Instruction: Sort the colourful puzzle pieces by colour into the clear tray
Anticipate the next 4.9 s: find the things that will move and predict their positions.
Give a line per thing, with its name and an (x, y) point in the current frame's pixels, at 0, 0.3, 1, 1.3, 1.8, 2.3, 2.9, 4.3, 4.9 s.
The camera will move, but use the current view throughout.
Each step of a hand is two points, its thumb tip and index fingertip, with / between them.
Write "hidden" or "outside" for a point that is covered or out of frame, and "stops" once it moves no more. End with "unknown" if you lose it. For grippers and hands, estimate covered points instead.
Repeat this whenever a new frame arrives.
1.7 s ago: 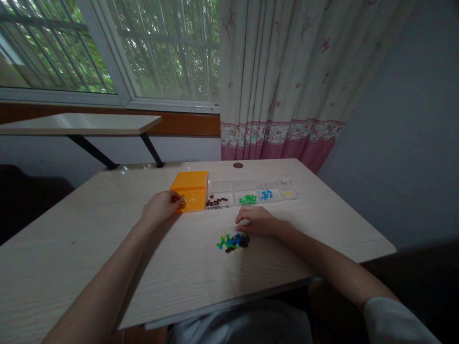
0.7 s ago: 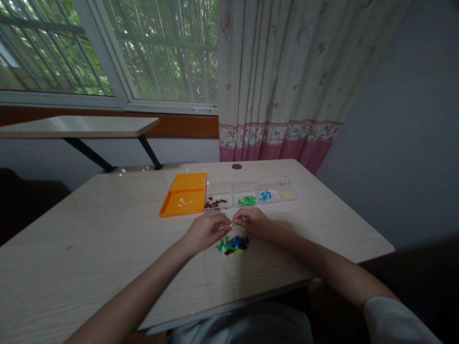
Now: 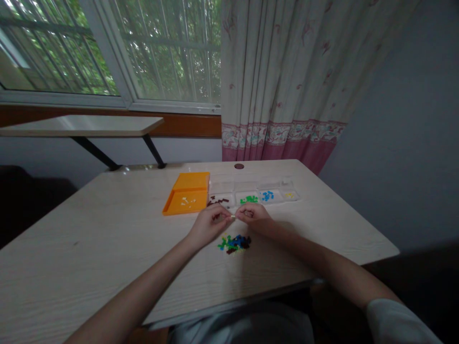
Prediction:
small white puzzle piece: (233, 217) (219, 205) (216, 202) (195, 200) hidden hidden hidden hidden hidden
small brown puzzle piece: hidden hidden (248, 238) (247, 235) (239, 218) (236, 218) (221, 202) hidden hidden
small brown puzzle piece: hidden hidden hidden hidden hidden hidden hidden (240, 229) (237, 218)
left hand: (232, 218)/(231, 219) (221, 208)/(220, 209) (216, 205)/(215, 204) (197, 200)/(195, 202) (209, 204)/(210, 204) (233, 221)/(233, 218) (219, 207)/(219, 205) (218, 208)/(220, 206) (233, 221)/(235, 218)
right hand: (236, 215)/(236, 217) (247, 227)/(245, 228) (253, 237)/(247, 237) (252, 234)/(247, 234) (241, 220)/(241, 220) (237, 219)/(237, 218) (247, 247)/(245, 239) (244, 232)/(243, 232) (240, 217)/(239, 217)

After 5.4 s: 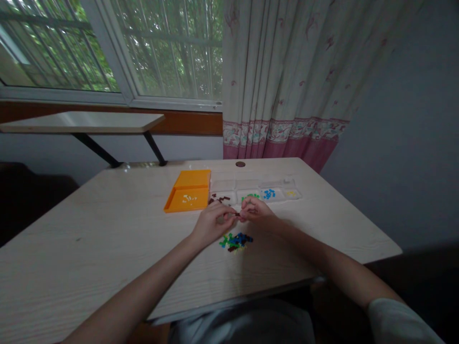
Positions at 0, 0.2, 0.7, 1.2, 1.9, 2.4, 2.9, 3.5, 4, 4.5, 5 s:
small brown puzzle piece: (237, 214) (238, 215) (218, 199) (217, 198) hidden hidden hidden hidden hidden hidden hidden
small brown puzzle piece: hidden hidden hidden hidden (251, 237) (240, 218) (239, 216) (223, 198) (223, 198) hidden hidden
small blue puzzle piece: hidden hidden hidden hidden hidden hidden hidden hidden hidden (249, 234) (239, 218)
left hand: (235, 217)/(236, 215) (234, 218)/(237, 216) (216, 201)/(216, 198) (217, 201)/(215, 198) (211, 198)/(211, 194) (237, 220)/(238, 219) (236, 220)/(238, 219) (220, 203)/(222, 201) (219, 202)/(221, 200) (212, 197)/(211, 197) (238, 219)/(239, 223)
right hand: (240, 214)/(244, 209) (240, 215)/(242, 210) (252, 237)/(253, 233) (255, 240)/(253, 236) (258, 237)/(251, 238) (242, 219)/(242, 219) (242, 218)/(242, 218) (254, 242)/(250, 237) (254, 238)/(250, 237) (255, 236)/(251, 236) (243, 219)/(242, 218)

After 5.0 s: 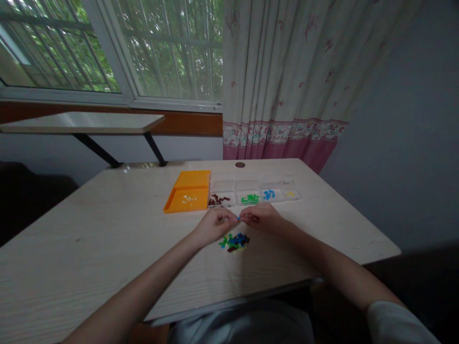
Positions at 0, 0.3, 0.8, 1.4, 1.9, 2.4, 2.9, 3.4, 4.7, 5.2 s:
small blue puzzle piece: (239, 219) (237, 217) (243, 208) (254, 200) (273, 192) hidden hidden hidden hidden hidden
small yellow puzzle piece: hidden hidden hidden hidden hidden hidden (236, 218) (237, 218) (251, 203) (261, 195)
left hand: (238, 220)/(239, 223) (235, 219)/(237, 221) (230, 222)/(233, 223) (228, 227)/(227, 230) (225, 222)/(224, 226) (222, 226)/(222, 227) (234, 219)/(235, 220) (235, 219)/(234, 221) (222, 230)/(224, 235) (221, 228)/(222, 233)
right hand: (243, 220)/(241, 218) (240, 219)/(239, 216) (245, 210)/(244, 209) (254, 201)/(250, 199) (275, 191)/(273, 192) (261, 199)/(258, 199) (238, 220)/(238, 219) (239, 220)/(239, 219) (252, 205)/(251, 205) (263, 197)/(261, 196)

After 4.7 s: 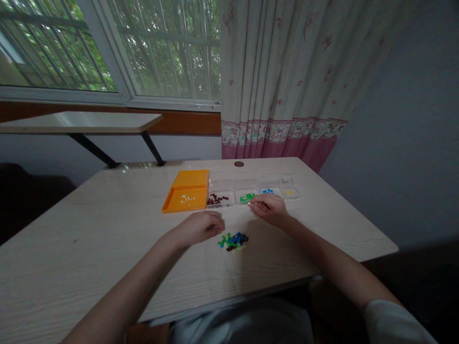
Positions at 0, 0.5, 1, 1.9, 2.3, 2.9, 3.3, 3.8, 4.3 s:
small yellow puzzle piece: (250, 203) (260, 194) (291, 190) hidden hidden hidden hidden hidden hidden
small yellow puzzle piece: hidden hidden hidden (235, 218) (235, 219) (237, 215) (249, 207) (256, 196) (292, 193)
left hand: (220, 230)/(223, 234) (220, 227)/(221, 232) (221, 224)/(222, 228) (235, 220)/(230, 220) (236, 221)/(232, 223) (235, 222)/(234, 221) (231, 230)/(229, 231) (228, 227)/(227, 229) (225, 225)/(227, 225)
right hand: (251, 204)/(250, 205) (262, 196)/(260, 196) (293, 187)/(293, 188) (238, 221)/(236, 219) (238, 221)/(236, 221) (242, 218)/(240, 218) (251, 207)/(249, 208) (260, 197)/(259, 196) (299, 188)/(298, 188)

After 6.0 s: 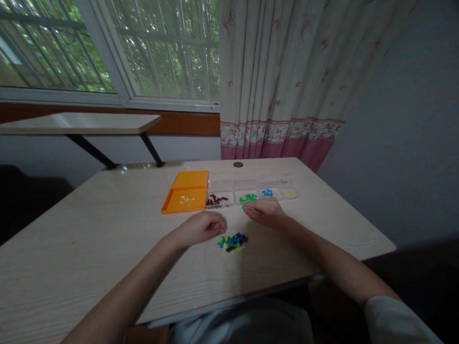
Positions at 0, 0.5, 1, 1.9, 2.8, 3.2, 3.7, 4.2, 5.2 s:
small green puzzle piece: (242, 207) (254, 198) (253, 194) hidden hidden hidden hidden hidden hidden
small green puzzle piece: hidden hidden (223, 236) (232, 217) (252, 196) (252, 196) (253, 197) hidden hidden
small yellow puzzle piece: hidden hidden hidden hidden hidden hidden hidden (228, 228) (235, 218)
left hand: (222, 229)/(225, 232) (217, 237)/(219, 239) (218, 237)/(221, 240) (232, 217)/(230, 222) (222, 233)/(226, 237) (223, 235)/(227, 239) (222, 236)/(226, 240) (225, 230)/(226, 234) (231, 228)/(227, 230)
right hand: (247, 210)/(244, 208) (256, 200)/(254, 197) (255, 194)/(254, 190) (236, 221)/(234, 220) (254, 197)/(252, 196) (253, 198)/(251, 197) (257, 192)/(254, 192) (242, 213)/(240, 212) (239, 220)/(237, 219)

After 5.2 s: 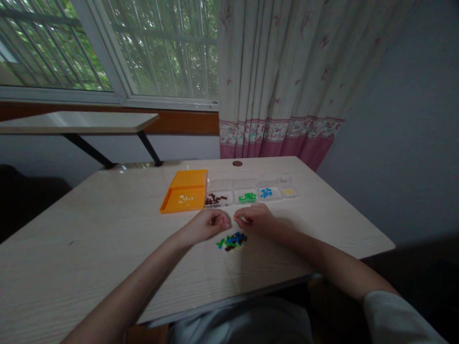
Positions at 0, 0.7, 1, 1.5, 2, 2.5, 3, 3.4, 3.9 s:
small yellow puzzle piece: (235, 217) (253, 198) (252, 199) (292, 190) (285, 189) hidden hidden hidden hidden
small green puzzle piece: hidden hidden hidden (226, 231) (224, 231) (229, 224) (239, 208) (260, 185) (254, 191)
left hand: (230, 227)/(226, 230) (220, 242)/(217, 243) (222, 239)/(219, 240) (221, 237)/(220, 238) (219, 232)/(221, 236) (227, 221)/(227, 228) (227, 224)/(225, 229) (221, 238)/(218, 239) (218, 238)/(219, 240)
right hand: (238, 219)/(237, 218) (253, 199)/(252, 198) (256, 199)/(254, 198) (295, 189)/(294, 189) (285, 186)/(285, 189) (233, 227)/(230, 220) (241, 211)/(239, 209) (263, 188)/(260, 186) (256, 192)/(254, 190)

